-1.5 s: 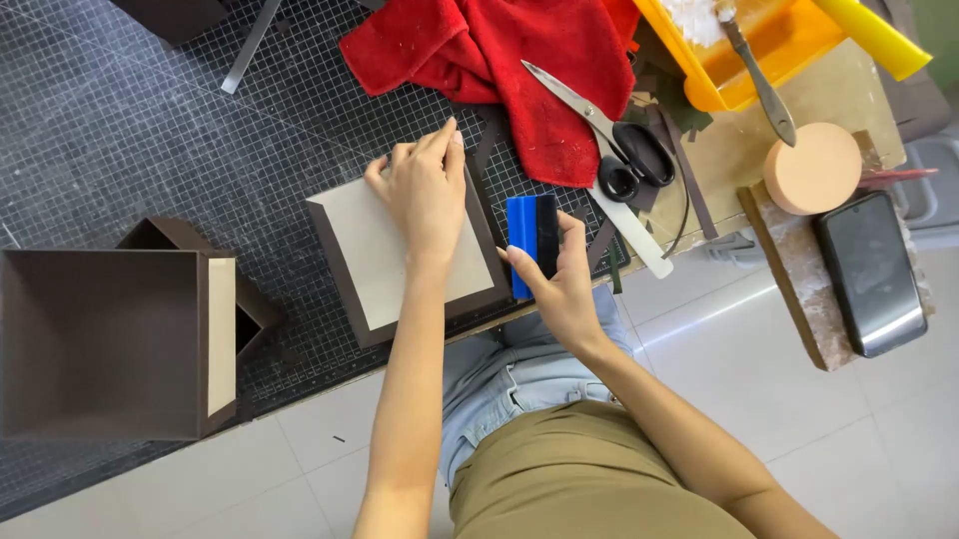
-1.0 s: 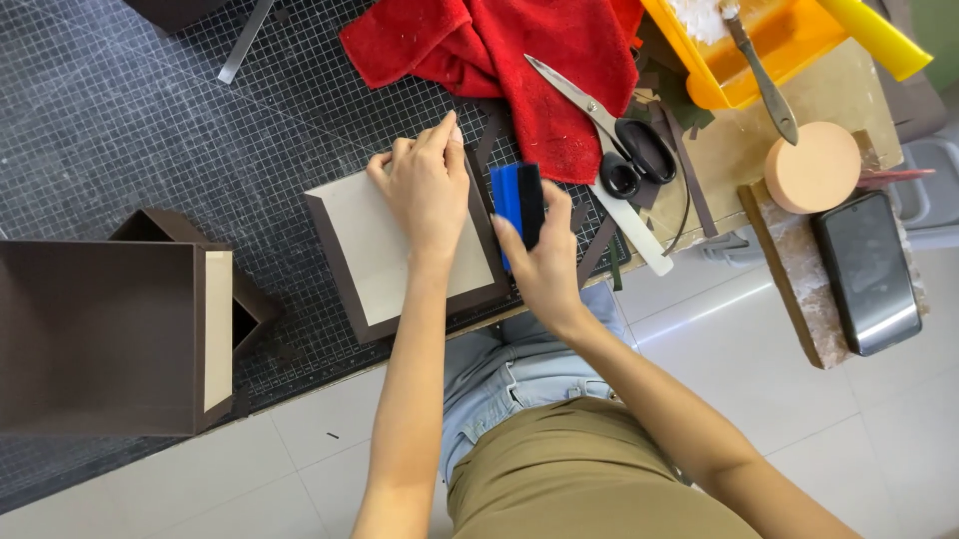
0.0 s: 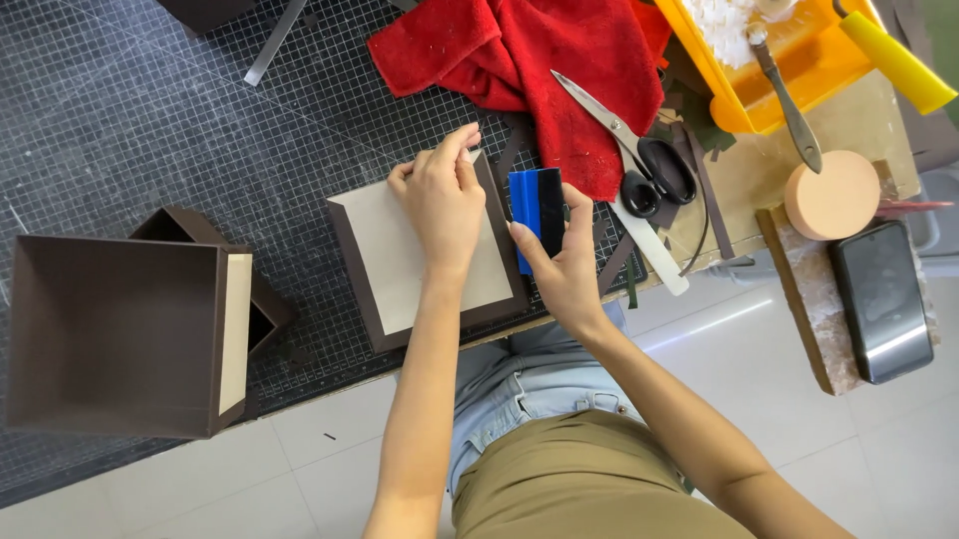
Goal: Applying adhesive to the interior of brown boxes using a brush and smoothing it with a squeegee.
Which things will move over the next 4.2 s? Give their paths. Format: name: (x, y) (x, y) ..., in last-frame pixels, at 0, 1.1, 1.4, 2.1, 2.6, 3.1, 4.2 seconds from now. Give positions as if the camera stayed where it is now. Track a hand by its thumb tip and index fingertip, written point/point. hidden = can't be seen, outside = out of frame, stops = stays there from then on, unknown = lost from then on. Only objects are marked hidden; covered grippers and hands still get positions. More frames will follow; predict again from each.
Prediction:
blue and black squeegee: (536, 213) (507, 109) (498, 86) (493, 79) (490, 147) (526, 129) (529, 295)
left hand: (461, 154)/(477, 130) (463, 153)/(481, 136) (461, 158)/(480, 142) (462, 158)/(474, 133) (435, 156)/(426, 104) (432, 156)/(418, 105) (425, 154)/(411, 110)
right hand: (527, 227)/(556, 184) (486, 124)/(517, 88) (478, 101)/(508, 65) (472, 89)/(501, 52) (492, 163)/(468, 140) (532, 141)/(523, 111) (525, 292)/(504, 268)

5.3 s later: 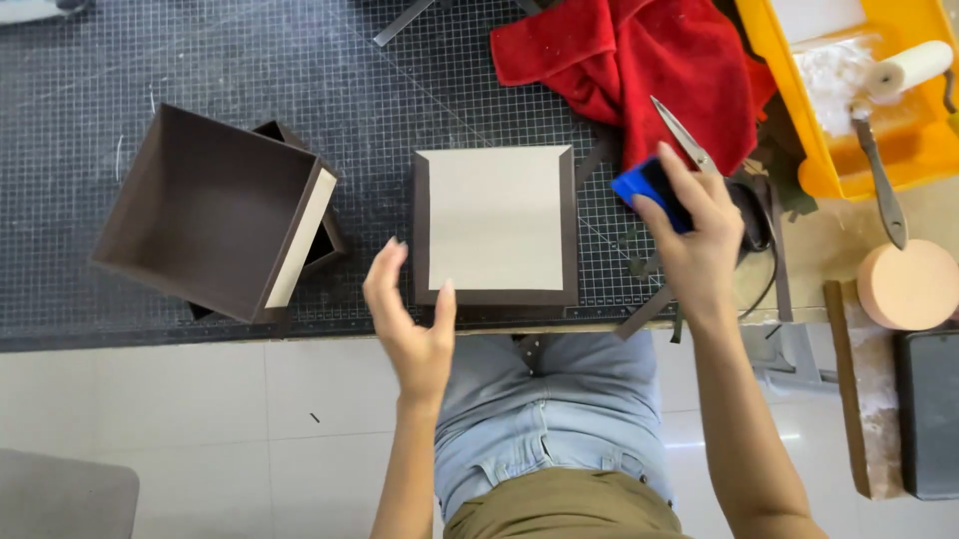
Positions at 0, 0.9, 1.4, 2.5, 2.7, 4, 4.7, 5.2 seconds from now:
blue and black squeegee: (656, 190) (400, 275) (649, 159) (662, 191) stops
shallow brown box with beige base: (494, 226) (488, 222) (491, 221) (523, 226) (523, 230) (520, 287) (545, 222) (543, 221)
glue brush: (880, 180) (880, 180) (880, 180) (880, 180) (880, 180) outside (882, 52) (668, 359)
left hand: (447, 282)/(403, 247) (459, 285)/(354, 269) (467, 285)/(409, 246) (423, 292)/(411, 254) (406, 261)/(439, 224) (452, 337)/(475, 339) (557, 333)/(558, 294) (552, 339)/(522, 276)
right hand: (636, 199)/(663, 147) (408, 271)/(379, 273) (644, 177)/(658, 136) (641, 250)/(635, 229) (729, 227)/(733, 207) outside (847, 56)/(837, 86) (599, 330)/(602, 334)

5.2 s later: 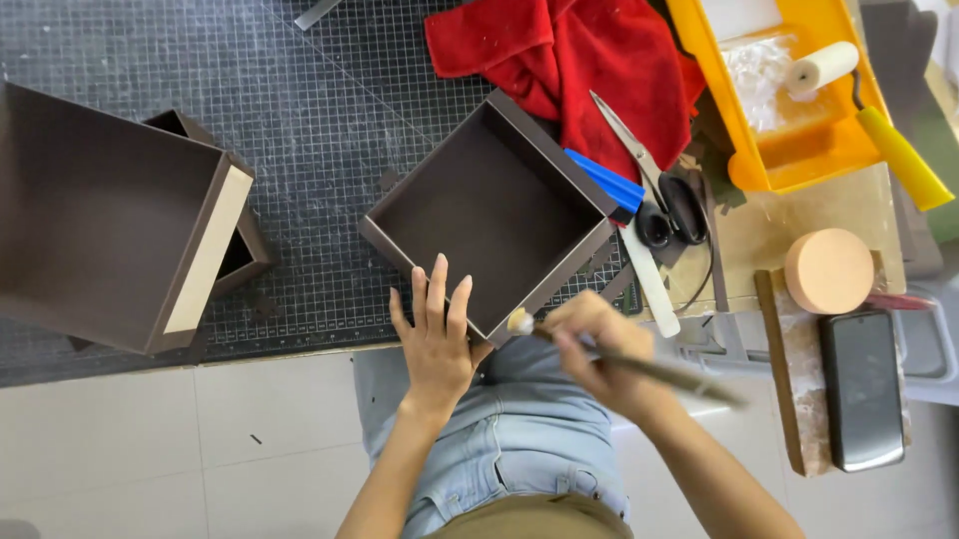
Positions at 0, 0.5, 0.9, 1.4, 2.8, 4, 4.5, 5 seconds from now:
glue brush: (622, 359) (609, 354) (685, 287) (579, 393) (616, 313) (769, 268) (761, 240) (667, 291)
left hand: (502, 345)/(468, 279) (508, 341)/(469, 291) (506, 340)/(467, 291) (506, 334)/(470, 284) (507, 338)/(474, 296) (509, 343)/(474, 307) (513, 344)/(477, 304) (514, 348)/(476, 298)
right hand: (552, 333)/(554, 337) (555, 317)/(559, 327) (627, 246)/(623, 263) (517, 362)/(526, 373) (570, 301)/(570, 321) (682, 227)/(667, 250) (675, 222)/(661, 243) (592, 265)/(592, 284)

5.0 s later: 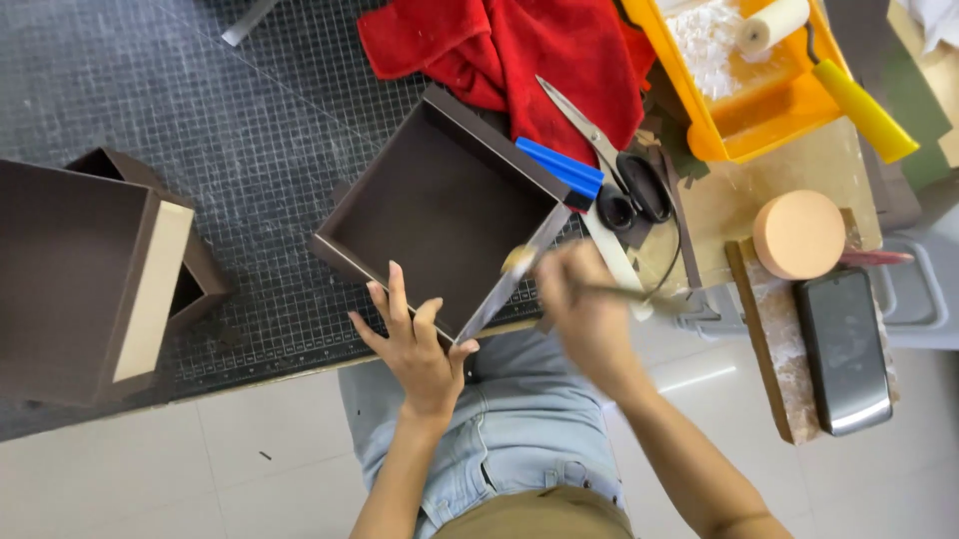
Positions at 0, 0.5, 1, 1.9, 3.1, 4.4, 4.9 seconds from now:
shallow brown box with beige base: (442, 216) (438, 217) (439, 218) (471, 222) (401, 209) (381, 188) (381, 193)
glue brush: (607, 290) (594, 330) (559, 391) (752, 127) stops
white bone folder: (614, 258) (614, 258) (614, 258) (614, 258) (623, 260) (582, 175) (579, 221)
left hand: (480, 354)/(440, 305) (470, 368)/(440, 296) (437, 376)/(445, 289) (454, 56)/(436, 30) (501, 249)/(521, 159) (495, 158)/(500, 121) (435, 60)/(437, 44)
right hand: (549, 261)/(551, 281) (522, 311)/(522, 321) (488, 360)/(488, 367) (751, 135)/(728, 123) (654, 291)/(642, 245) (588, 179)/(587, 162) (474, 100)/(487, 57)

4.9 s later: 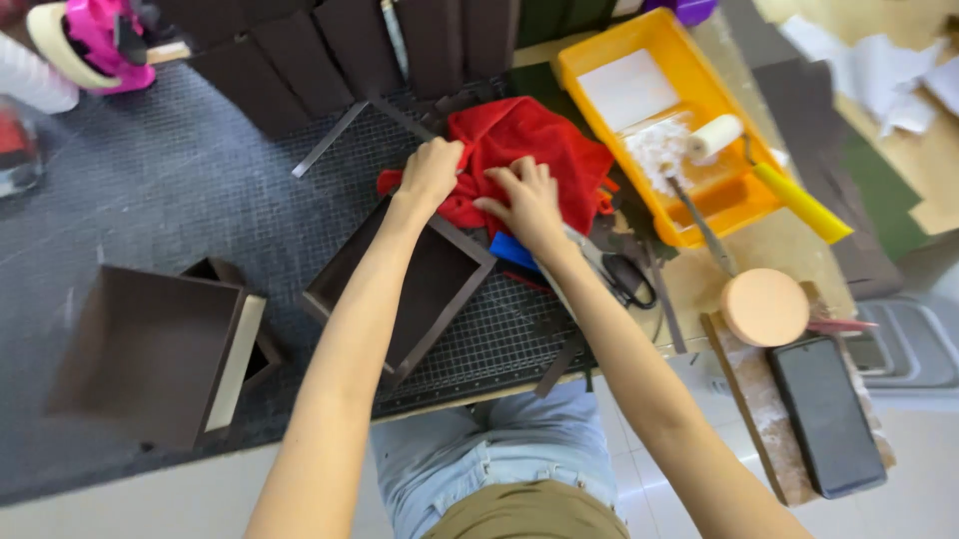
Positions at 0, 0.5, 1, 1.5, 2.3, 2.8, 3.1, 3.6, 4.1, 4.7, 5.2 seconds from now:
shallow brown box with beige base: (405, 289) (405, 289) (405, 289) (393, 282) (370, 266) (375, 259) (377, 256) (375, 259) (376, 258) (404, 255) (409, 253)
white bone folder: (578, 252) (578, 252) (578, 252) (578, 252) (578, 252) (578, 252) (578, 252) (578, 252) (578, 252) (448, 267) (430, 281)
red cloth: (512, 160) (503, 156) (502, 156) (498, 174) stops
left hand: (452, 172)/(453, 160) (397, 150)/(395, 155) (402, 196)/(410, 200) (480, 336)/(475, 335) (425, 298)/(433, 294) (385, 335)/(387, 335) (384, 334)/(388, 328) (356, 347)/(362, 350) (365, 350)/(360, 348) (359, 281)/(333, 236) (352, 292)/(322, 241)
right hand: (479, 205)/(488, 174) (482, 192)/(493, 170) (479, 194)/(492, 173) (490, 275)/(472, 253) (443, 296)/(430, 292) (442, 292)/(442, 286) (400, 326)/(409, 329) (400, 317)/(407, 326) (417, 314)/(378, 317) (485, 271)/(481, 230) (483, 296)/(459, 252)

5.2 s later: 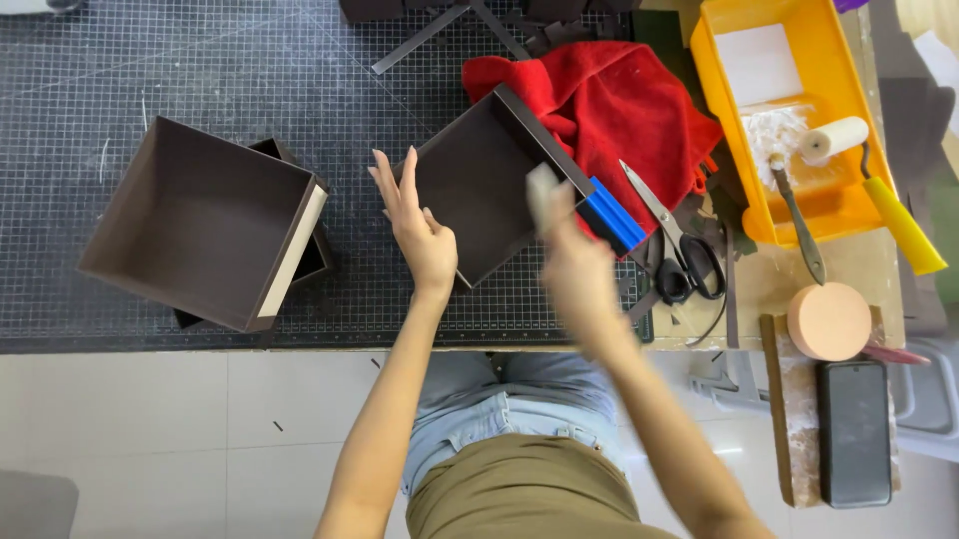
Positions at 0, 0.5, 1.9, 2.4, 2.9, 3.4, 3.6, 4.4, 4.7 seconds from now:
shallow brown box with beige base: (489, 187) (490, 168) (469, 178) (487, 181) stops
white bone folder: (554, 217) (580, 256) (529, 303) (544, 297) (562, 258) (547, 286) (559, 238) (546, 292) (536, 306)
left hand: (425, 215)/(412, 151) (480, 247)/(484, 244) (474, 188)/(515, 102) (495, 205)/(530, 123) (499, 209)/(529, 123) (503, 209)/(526, 121) (501, 206)/(525, 120) stops
right hand: (562, 247)/(554, 196) (577, 272)/(560, 238) (508, 304)/(493, 269) (530, 291)/(504, 258) (544, 245)/(536, 210) (535, 272)/(513, 225) (524, 219)/(518, 184) (532, 290)/(509, 252) (515, 303)/(484, 268)

